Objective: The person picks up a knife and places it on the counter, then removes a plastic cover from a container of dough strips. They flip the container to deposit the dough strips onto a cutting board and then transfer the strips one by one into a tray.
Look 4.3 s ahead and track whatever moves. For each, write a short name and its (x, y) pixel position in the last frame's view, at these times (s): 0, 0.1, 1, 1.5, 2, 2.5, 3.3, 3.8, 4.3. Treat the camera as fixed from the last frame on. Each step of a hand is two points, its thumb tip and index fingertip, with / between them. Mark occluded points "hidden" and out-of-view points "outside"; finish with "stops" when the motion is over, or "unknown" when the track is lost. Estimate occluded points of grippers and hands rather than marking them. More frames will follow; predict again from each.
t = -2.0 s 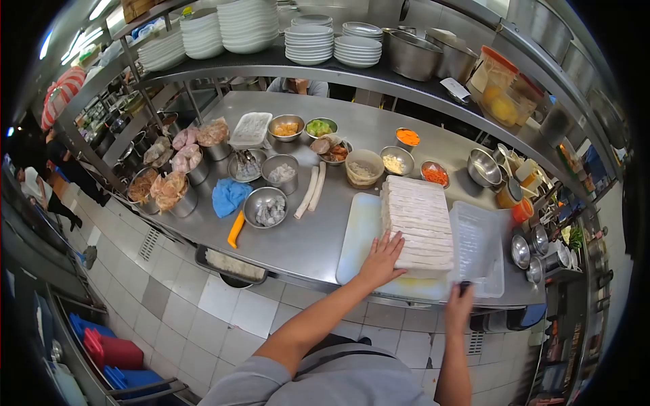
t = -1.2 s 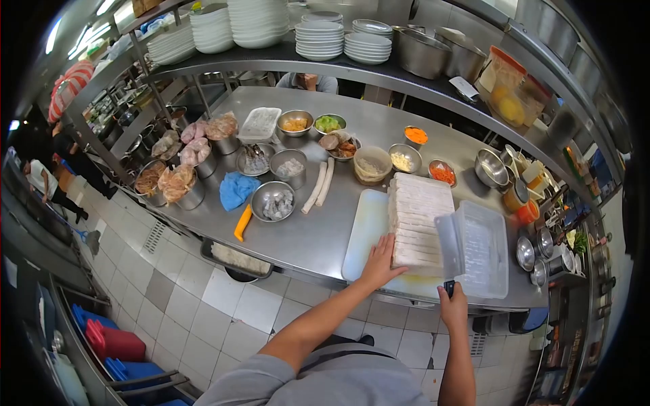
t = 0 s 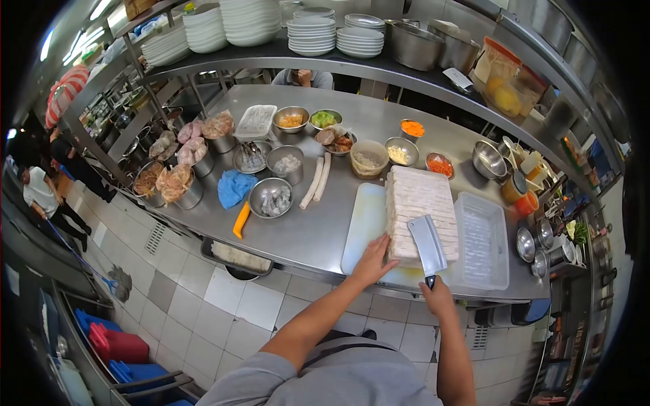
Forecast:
cleaver with black handle: (428, 251) (426, 252) (417, 276) (362, 224) (330, 227) (331, 221) stops
thick bundle of dough strips: hidden hidden hidden hidden hidden (431, 250) (429, 251) (445, 213) (440, 208)
single dough strip: hidden hidden hidden hidden hidden hidden hidden (443, 272) (427, 275)
left hand: (399, 259)/(388, 233) (398, 259)/(386, 231) (367, 259)/(363, 247) (335, 270)/(334, 261) (328, 249)/(324, 236) (389, 259)/(385, 235) (409, 250)/(390, 233) (429, 206)/(417, 186) (418, 282)/(423, 283)
right hand: (422, 282)/(432, 285) (420, 284)/(430, 285) (413, 318)/(419, 320) (353, 251)/(362, 249) (330, 277)/(332, 261) (455, 273)/(470, 255) (449, 263)/(460, 235) (461, 229)/(469, 211) (456, 228)/(464, 207)

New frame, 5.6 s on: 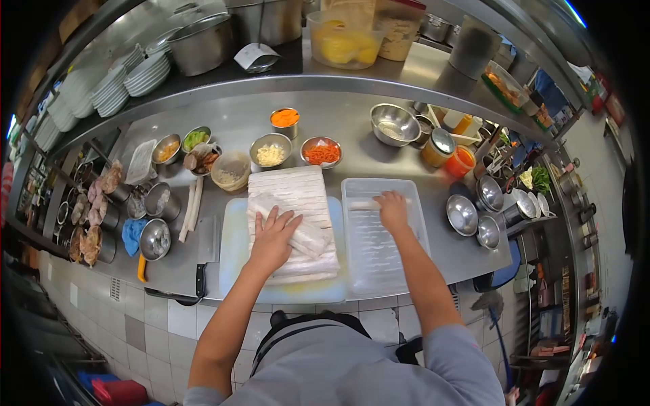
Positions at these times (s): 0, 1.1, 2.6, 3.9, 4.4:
thick bundle of dough strips: (289, 224) (294, 247) (298, 273) (380, 211) (377, 207)
left hand: (284, 241)/(300, 216) (301, 242)/(299, 222) (295, 234)/(294, 242) (266, 250)/(267, 241) (216, 275)/(214, 267)
right hand: (384, 206)/(377, 197) (300, 250)/(302, 235) (308, 216)/(301, 223) (361, 221)/(355, 204) (361, 233)/(362, 225)

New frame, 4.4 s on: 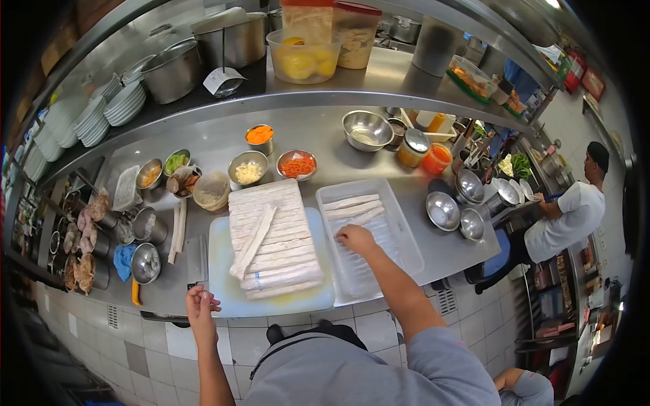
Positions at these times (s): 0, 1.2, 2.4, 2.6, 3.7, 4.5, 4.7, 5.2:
pair of dough strips: (254, 241) (359, 230) (282, 278) (283, 277) (371, 232) (358, 228) (358, 222) (358, 222)
bundle of dough strips: hidden hidden hidden hidden hidden hidden (278, 263) (261, 264)
left hand: (204, 291)/(202, 284) (274, 303)/(281, 294) (276, 277)/(279, 272) (274, 276)/(277, 269) (303, 292)/(307, 270) (277, 300)/(279, 288) (277, 299)/(279, 289) (245, 275)/(229, 258)
right hand: (342, 239)/(342, 231) (326, 269)/(338, 256) (286, 287)/(288, 288) (286, 284)/(286, 292) (385, 255)/(386, 241) (356, 237)/(358, 229) (355, 230)/(360, 228) (290, 278)/(286, 254)

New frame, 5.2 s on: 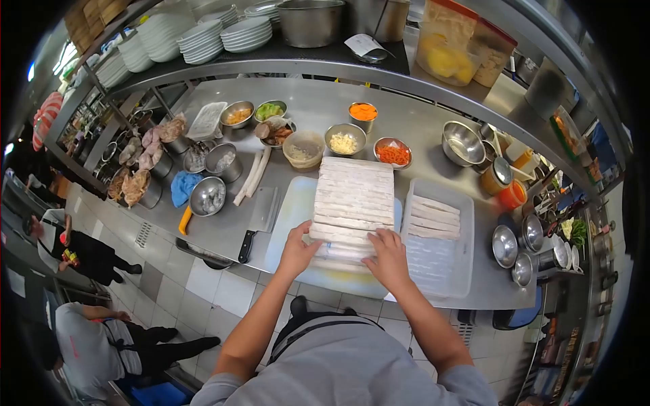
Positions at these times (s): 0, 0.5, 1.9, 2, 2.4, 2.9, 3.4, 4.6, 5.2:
bundle of dough strips: (342, 235) (372, 226) (447, 254) (438, 258) (429, 245) (434, 237) (428, 250) (439, 237) (439, 237)
single dough strip: hidden hidden hidden hidden hidden hidden hidden (352, 225) (379, 245)
left hand: (320, 241)/(309, 219) (311, 246)/(313, 234) (374, 273)/(380, 265) (370, 274)/(375, 268) (338, 265)/(342, 260) (336, 265)/(340, 262) (339, 269)/(342, 264) (328, 230)/(323, 214) (309, 233)/(309, 216)
right hand: (366, 259)/(372, 234) (377, 263)/(394, 247) (455, 283)/(461, 267) (455, 281)/(457, 265) (442, 263)/(446, 248) (447, 253)/(450, 240) (438, 259)/(450, 246) (378, 237)/(384, 222) (405, 259)/(409, 246)

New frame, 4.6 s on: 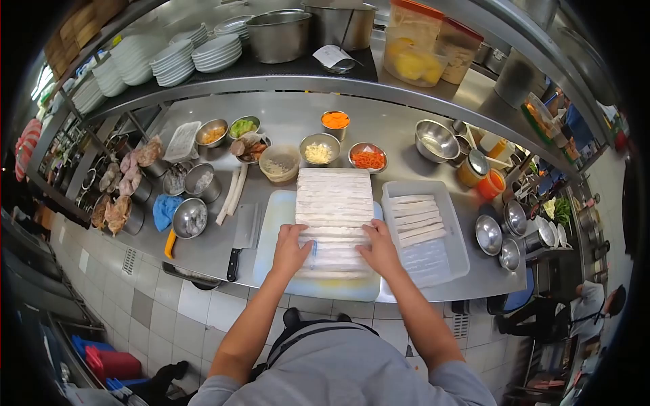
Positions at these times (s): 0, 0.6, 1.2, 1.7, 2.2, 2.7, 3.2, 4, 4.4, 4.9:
single dough strip: (334, 232) (363, 249) (424, 248) stops
small bundle of dough strips: hidden hidden hidden (333, 224) (331, 217) (316, 245) (338, 232) (342, 222) (344, 201) (316, 241)
left hand: (311, 240)/(305, 226) (293, 245)/(292, 228) (314, 239)/(313, 220) (304, 223)/(294, 214) (301, 208)/(293, 200) (322, 240)/(311, 226) (325, 249)/(322, 231) (324, 252)/(323, 238) (322, 247)/(321, 233) (328, 239)/(320, 227)
right hand: (361, 242)/(365, 227) (390, 260)/(393, 247) (424, 258)/(427, 251) (358, 231)/(373, 213) (360, 229)/(370, 213) (339, 264)/(343, 250) (348, 256)/(360, 229) (352, 245)/(364, 238) (346, 227)/(358, 219) (330, 271)/(339, 262)

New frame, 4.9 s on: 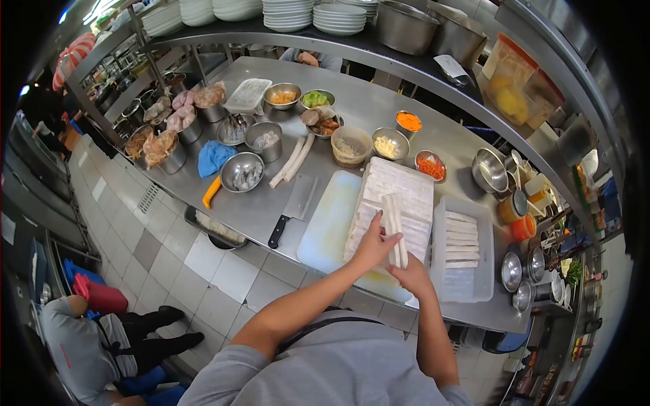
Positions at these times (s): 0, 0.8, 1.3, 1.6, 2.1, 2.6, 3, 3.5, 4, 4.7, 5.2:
small bundle of dough strips: (394, 230) (400, 246) (470, 283) (461, 275) (469, 271) stops
left hand: (397, 232)/(390, 218) (403, 245)/(402, 234) (404, 254)/(405, 239) (403, 256)/(404, 241) (393, 220)/(393, 202) (391, 229)/(394, 210) (383, 221)/(378, 210) (390, 223)/(386, 208) (382, 208)/(371, 177) (380, 203)/(376, 176) (378, 203)/(376, 173)
right hand: (389, 263)/(396, 257) (394, 273)/(410, 251) (480, 287)/(477, 275) (453, 284)/(454, 281) (436, 239)/(446, 216) (409, 181)/(423, 165) (405, 180)/(417, 166) (405, 222)/(413, 183) (415, 219)/(432, 191) (418, 215)/(434, 193) (417, 219)/(435, 196)

